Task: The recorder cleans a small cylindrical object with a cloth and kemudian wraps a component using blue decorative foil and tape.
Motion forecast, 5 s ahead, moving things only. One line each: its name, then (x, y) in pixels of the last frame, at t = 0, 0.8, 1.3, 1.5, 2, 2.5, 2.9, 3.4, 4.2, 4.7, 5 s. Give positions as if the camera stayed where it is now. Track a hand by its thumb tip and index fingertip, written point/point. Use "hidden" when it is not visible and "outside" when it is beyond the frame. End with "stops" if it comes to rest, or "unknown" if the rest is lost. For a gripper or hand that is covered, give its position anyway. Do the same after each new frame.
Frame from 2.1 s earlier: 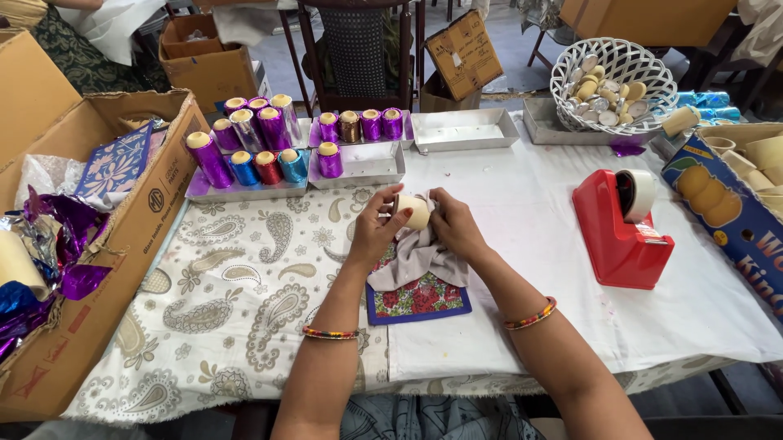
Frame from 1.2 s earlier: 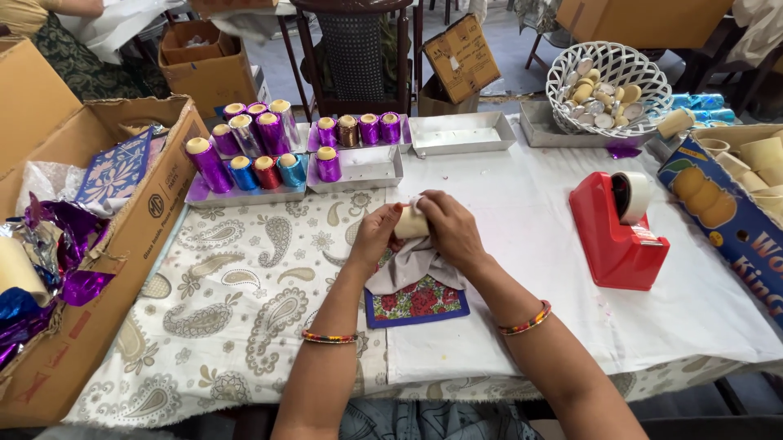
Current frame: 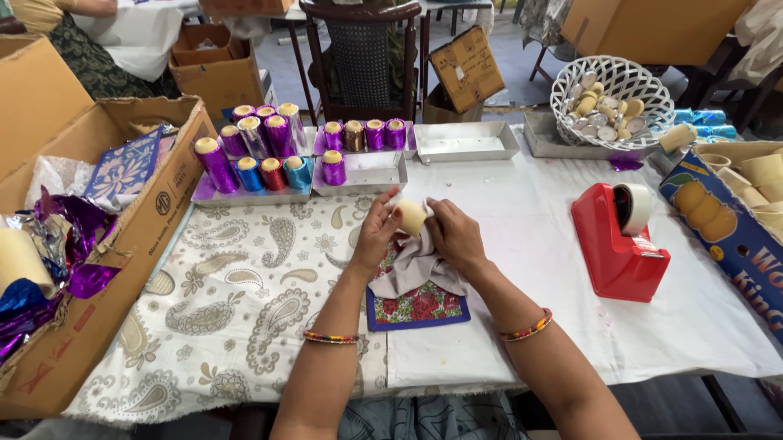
cream hollow cylinder: (410, 216) (397, 233) (403, 226) (410, 222) (392, 215) (394, 221) (397, 219) (402, 218) (394, 236) (399, 233) (408, 219)
left hand: (399, 209)/(399, 189) (391, 209)/(411, 206) (400, 217)/(406, 203) (410, 231)/(403, 206) (377, 204)/(383, 195) (379, 201)/(391, 213) (384, 210)/(399, 216) (407, 225)/(402, 205) (387, 213)/(393, 225) (395, 213)/(397, 212) (418, 228)/(393, 195)
right hand: (428, 215)/(428, 202) (411, 225)/(414, 218) (416, 229)/(424, 220) (424, 221)/(422, 220) (408, 240)/(396, 225) (420, 224)/(430, 205) (414, 237)/(408, 217) (422, 223)/(416, 216) (415, 249)/(411, 227) (414, 232)/(409, 211) (421, 223)/(423, 205)

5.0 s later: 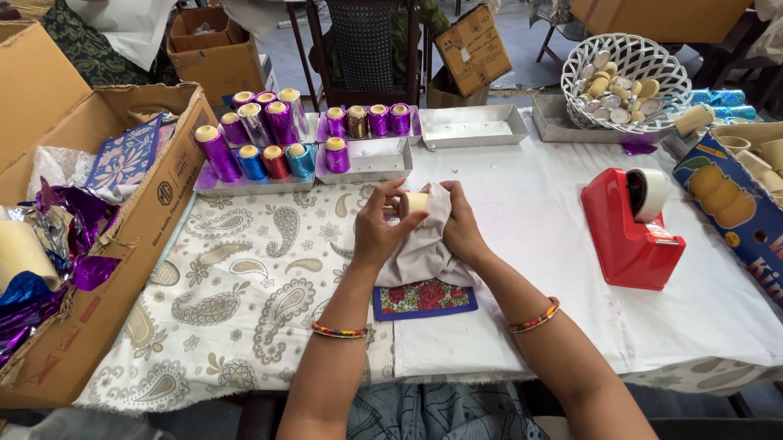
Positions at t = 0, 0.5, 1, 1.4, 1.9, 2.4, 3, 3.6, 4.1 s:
cream hollow cylinder: (415, 204) (403, 193) (393, 209) (400, 197) (387, 192) (400, 196) (403, 194) hidden hidden
left hand: (426, 213)/(401, 180) (405, 196)/(398, 183) (384, 190)/(402, 195) (411, 204)/(400, 187) (391, 193)/(377, 175) (399, 194)/(395, 196) (401, 199)/(402, 203) (402, 202)/(408, 198) (411, 212)/(407, 206)
right hand: (428, 209)/(431, 191) (422, 213)/(417, 193) (409, 230)/(414, 207) (420, 210)/(416, 190) (432, 199)/(434, 187) (413, 226)/(416, 201) (411, 225)/(409, 192) (416, 227)/(411, 199) (418, 225)/(417, 185)

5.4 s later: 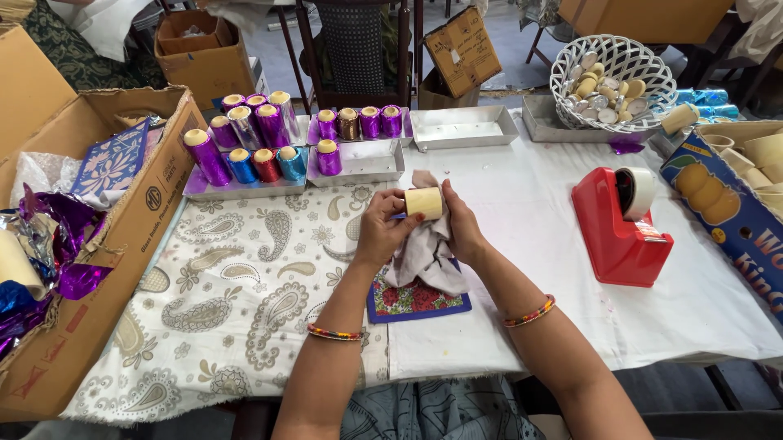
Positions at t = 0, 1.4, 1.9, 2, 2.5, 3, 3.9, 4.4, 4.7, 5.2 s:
cream hollow cylinder: (423, 203) (405, 199) (416, 205) (419, 205) (422, 204) (409, 192) (403, 201) (414, 199) (415, 205) (406, 198)
left hand: (420, 215)/(414, 210) (406, 203)/(403, 200) (410, 208)/(409, 208) (412, 208)/(411, 208) (406, 207)/(406, 202) (393, 195)/(400, 200) (393, 200)/(396, 213) (399, 202)/(403, 206) (404, 203)/(403, 210) (397, 200)/(399, 209)
right hand: (447, 184)/(419, 194) (421, 205)/(416, 189) (421, 201)/(419, 187) (428, 192)/(417, 186) (437, 186)/(416, 196) (408, 222)/(408, 198) (404, 229)/(406, 203) (410, 213)/(415, 186) (435, 187)/(413, 201) (404, 224)/(411, 189)

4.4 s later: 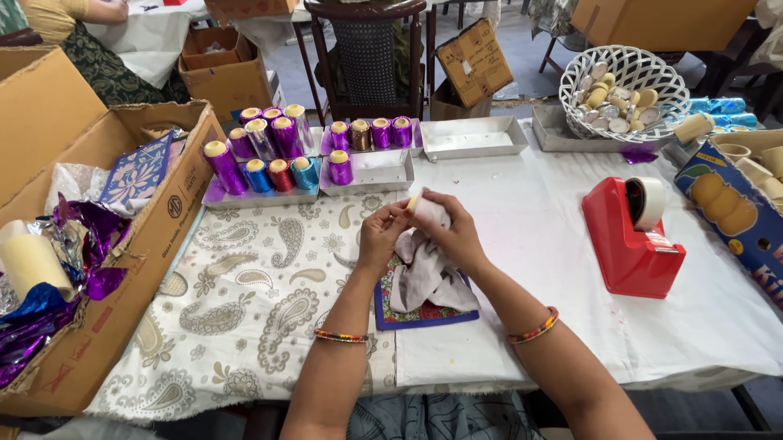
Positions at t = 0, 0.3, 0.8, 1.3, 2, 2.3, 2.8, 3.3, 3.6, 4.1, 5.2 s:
cream hollow cylinder: (422, 209) (423, 215) (414, 207) (411, 213) (408, 221) (399, 219) (415, 221) (398, 227) (409, 232) (429, 200) hidden
left hand: (407, 212)/(412, 216) (412, 213)/(412, 219) (406, 210)/(407, 218) (394, 204)/(405, 211) (425, 226)/(405, 188) (413, 225)/(399, 196) (429, 230)/(406, 190) (385, 202)/(404, 213) (401, 205)/(402, 214) (425, 221)/(433, 206) (397, 204)/(416, 212)
right hand: (417, 222)/(422, 196) (443, 197)/(421, 211) (412, 233)/(419, 199) (410, 245)/(398, 230) (427, 212)/(422, 197) (411, 225)/(410, 207) (446, 202)/(452, 185) (419, 222)/(407, 209) (425, 226)/(416, 213) (439, 206)/(432, 204) (421, 240)/(405, 220)

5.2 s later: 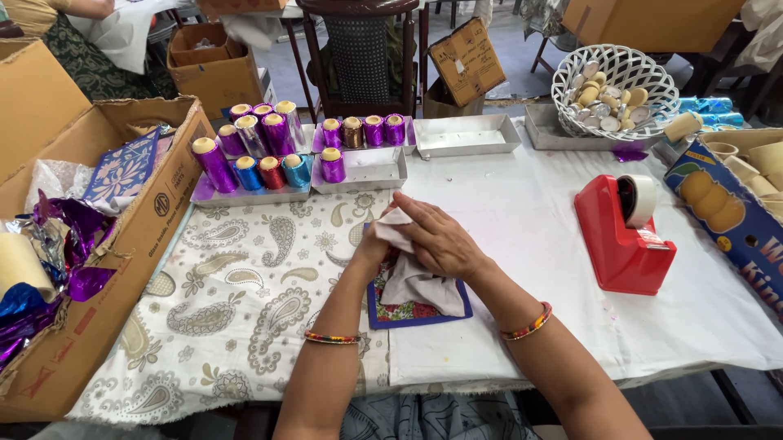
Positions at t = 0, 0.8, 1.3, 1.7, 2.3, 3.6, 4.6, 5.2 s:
cream hollow cylinder: hidden (411, 229) (423, 215) (399, 215) (408, 237) (395, 218) (401, 239) (405, 226)
left hand: (391, 204)/(410, 213) (403, 206)/(413, 213) (430, 234)/(422, 209) (382, 198)/(396, 200) (397, 205)/(414, 221) (397, 204)/(389, 202) (394, 211)/(401, 221) (406, 213)/(395, 209)
right hand: (416, 241)/(400, 222) (427, 222)/(415, 209) (438, 205)/(427, 201) (417, 231)/(407, 218) (430, 210)/(438, 202) (409, 241)/(406, 223) (414, 239)/(407, 220) (416, 227)/(415, 224)

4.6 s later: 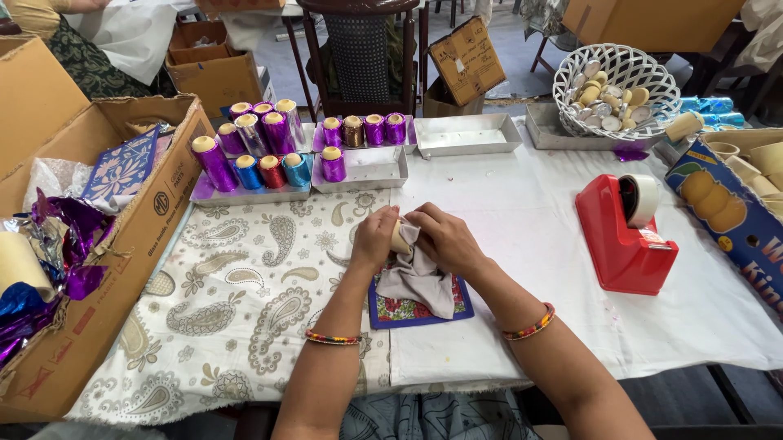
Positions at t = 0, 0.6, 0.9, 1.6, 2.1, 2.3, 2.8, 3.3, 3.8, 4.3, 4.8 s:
cream hollow cylinder: (400, 237) (404, 223) (397, 219) (394, 230) (390, 217) (398, 220) (398, 230) (401, 235) (418, 224) (393, 223) (385, 227)
light grey cloth: (416, 273) (417, 273) (416, 270) (414, 269) (413, 268) (412, 268) (418, 260) (418, 265) (425, 265) (412, 259) (410, 257)
left hand: (393, 208)/(399, 219) (405, 210)/(394, 206) (404, 207)/(387, 203) (381, 203)/(397, 216) (387, 199)/(383, 202) (396, 204)/(390, 205) (380, 198)/(393, 219) (391, 204)/(403, 223) (434, 231)/(405, 210) (378, 201)/(381, 205) (366, 198)/(381, 215)
right hand: (413, 236)/(406, 217) (415, 224)/(414, 221) (417, 213)/(413, 213) (413, 233)/(404, 224) (422, 229)/(415, 224) (416, 228)/(410, 223) (427, 224)/(424, 221) (415, 236)/(413, 213) (435, 199)/(451, 204) (413, 229)/(414, 216) (414, 219)/(399, 215)

